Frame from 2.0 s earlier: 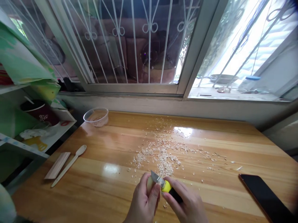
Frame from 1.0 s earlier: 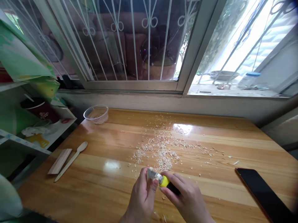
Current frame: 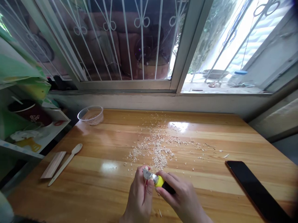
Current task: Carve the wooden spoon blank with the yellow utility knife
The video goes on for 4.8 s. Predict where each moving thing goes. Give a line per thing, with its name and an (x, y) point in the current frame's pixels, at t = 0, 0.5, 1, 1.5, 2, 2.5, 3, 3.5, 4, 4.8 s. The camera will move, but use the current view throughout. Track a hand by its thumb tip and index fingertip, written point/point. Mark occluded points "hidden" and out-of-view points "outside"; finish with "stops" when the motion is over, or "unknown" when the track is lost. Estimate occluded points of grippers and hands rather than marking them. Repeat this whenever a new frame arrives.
yellow and black utility knife: (164, 185) (164, 185) (165, 183) (167, 185) (168, 191) (168, 188) (166, 190) (172, 177) (174, 175) (172, 174)
wooden spoon blank: (145, 182) (146, 179) (146, 182) (146, 181) (147, 187) (145, 182) (146, 188) (146, 188) (147, 185) (146, 182)
left hand: (148, 177)/(149, 169) (148, 176)/(149, 171) (149, 178)/(147, 167) (154, 179)/(154, 177) (152, 185)/(155, 183) (155, 181)/(153, 185) (151, 183)/(153, 182) (138, 164)/(150, 170) (149, 165)/(149, 167) (154, 173)/(155, 168)
right hand: (158, 187)/(155, 176) (158, 185)/(157, 174) (159, 186)/(158, 175) (161, 187)/(157, 178) (160, 198)/(160, 179) (160, 190)/(160, 178) (159, 194)/(159, 179) (166, 178)/(164, 175) (168, 174)/(166, 172) (165, 176)/(164, 172)

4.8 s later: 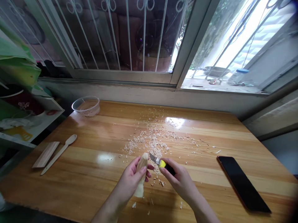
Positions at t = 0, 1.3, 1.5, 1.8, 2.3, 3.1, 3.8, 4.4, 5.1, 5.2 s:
yellow and black utility knife: (166, 167) (162, 172) (161, 174) (162, 172) stops
left hand: (149, 166)/(151, 161) (149, 166)/(148, 171) (150, 168)/(149, 167) (150, 166)/(149, 170) (151, 166)/(150, 169) (151, 167)/(151, 162) (149, 167)/(149, 159) (149, 167)/(150, 163) (147, 166)/(147, 159) (147, 166)/(146, 157)
right hand: (160, 168)/(159, 165) (154, 175)/(155, 164) (153, 177)/(155, 167) (155, 176)/(156, 165) (155, 175)/(157, 166) (155, 176)/(156, 167) (154, 174)/(155, 165) stops

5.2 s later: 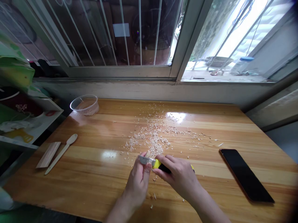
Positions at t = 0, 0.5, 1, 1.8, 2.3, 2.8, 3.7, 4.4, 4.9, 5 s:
yellow and black utility knife: (162, 167) (162, 167) (163, 167) (162, 166) (162, 167) (162, 166) (170, 154) (165, 158) (158, 164) (158, 166)
wooden spoon blank: (144, 167) (144, 167) (144, 168) (143, 167) (143, 168) (142, 168) (143, 174) (136, 170) (136, 174) (136, 174)
left hand: (148, 162)/(146, 153) (148, 163)/(148, 156) (151, 164)/(151, 159) (149, 162)/(148, 154) (149, 164)/(149, 157) (149, 162)/(149, 160) (138, 153)/(150, 156) (130, 148)/(143, 158) (148, 163)/(145, 162) (148, 164)/(145, 162)
right hand: (154, 170)/(156, 160) (154, 169)/(156, 161) (155, 171)/(157, 162) (154, 168)/(156, 160) (154, 170)/(156, 161) (155, 169)/(156, 159) (165, 152)/(165, 156) (158, 158)/(159, 158) (152, 166)/(152, 161) (151, 168)/(152, 162)

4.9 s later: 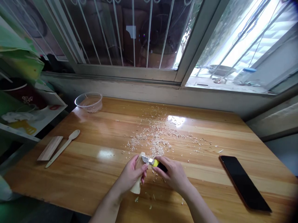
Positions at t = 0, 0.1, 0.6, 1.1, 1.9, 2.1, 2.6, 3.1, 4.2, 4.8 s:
yellow and black utility knife: (160, 165) (160, 167) (161, 168) (162, 169) (162, 168) (162, 168) (163, 167) (162, 168) (163, 167) (170, 160)
wooden spoon blank: (138, 173) (139, 173) (141, 171) (143, 171) (142, 170) (142, 169) (143, 168) (143, 169) (145, 167) (144, 170)
left hand: (151, 163)/(147, 162) (152, 164)/(147, 162) (152, 164)/(147, 167) (152, 165)/(148, 170) (152, 165)/(148, 170) (151, 164)/(148, 168) (152, 163)/(148, 169) (150, 165)/(150, 168) (151, 162)/(149, 168) (140, 151)/(152, 155)
right hand: (154, 167)/(154, 162) (153, 168)/(154, 163) (154, 171)/(154, 163) (156, 172)/(156, 164) (155, 171)/(156, 164) (155, 170)/(156, 164) (157, 169)/(157, 162) (155, 171)/(157, 164) (157, 169)/(158, 161) (168, 149)/(164, 156)

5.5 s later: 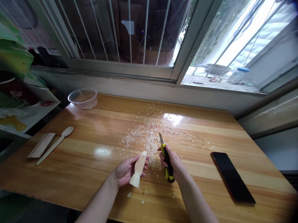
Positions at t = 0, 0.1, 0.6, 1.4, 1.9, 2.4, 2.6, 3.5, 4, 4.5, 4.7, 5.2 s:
yellow and black utility knife: (166, 156) (165, 156) (165, 153) (164, 140) (158, 144) (157, 149) (161, 144) (159, 146) (158, 146) (163, 143) (158, 146) (164, 140)
wooden spoon blank: (138, 169) (137, 166) (139, 159) (142, 147) (141, 144) (142, 146) (141, 148) (141, 148) (141, 148) (141, 150) (141, 151) (141, 144)
left hand: (141, 155)/(149, 157) (140, 152)/(148, 154) (142, 148)/(149, 151) (143, 137)/(143, 136) (142, 135)/(143, 133) (144, 137)/(146, 134) (144, 138)/(146, 135) (144, 138)/(146, 136) (144, 139)/(146, 137) (144, 140)/(147, 139) (143, 141)/(147, 140) (142, 136)/(151, 137)
right hand: (165, 145)/(160, 151) (164, 144)/(158, 150) (167, 140)/(160, 146) (160, 139)/(158, 140) (154, 144)/(155, 142) (151, 148)/(154, 145) (154, 145)/(156, 143) (154, 146)/(157, 144) (151, 148)/(154, 147) (157, 143)/(158, 143) (154, 144)/(157, 145) (159, 138)/(160, 142)

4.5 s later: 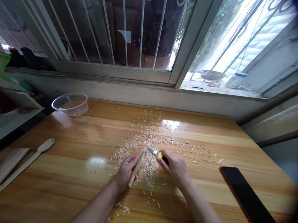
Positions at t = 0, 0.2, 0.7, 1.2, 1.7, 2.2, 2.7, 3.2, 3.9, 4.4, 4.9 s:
yellow and black utility knife: (163, 158) (158, 161) (164, 154) (167, 149) (156, 158) (154, 161) stops
wooden spoon blank: (137, 168) (136, 169) (136, 161) (138, 159) (138, 165) (138, 160) (137, 160) (137, 158) stops
left hand: (140, 155)/(144, 153) (139, 156)/(144, 154) (138, 150)/(149, 151) (138, 149)/(146, 146) (146, 155)/(147, 152) (143, 156)/(144, 156) stops
right hand: (156, 158)/(158, 157) (153, 160)/(156, 160) (158, 152)/(159, 156) (161, 149)/(163, 148) (152, 160)/(152, 152) (149, 162)/(150, 153) stops

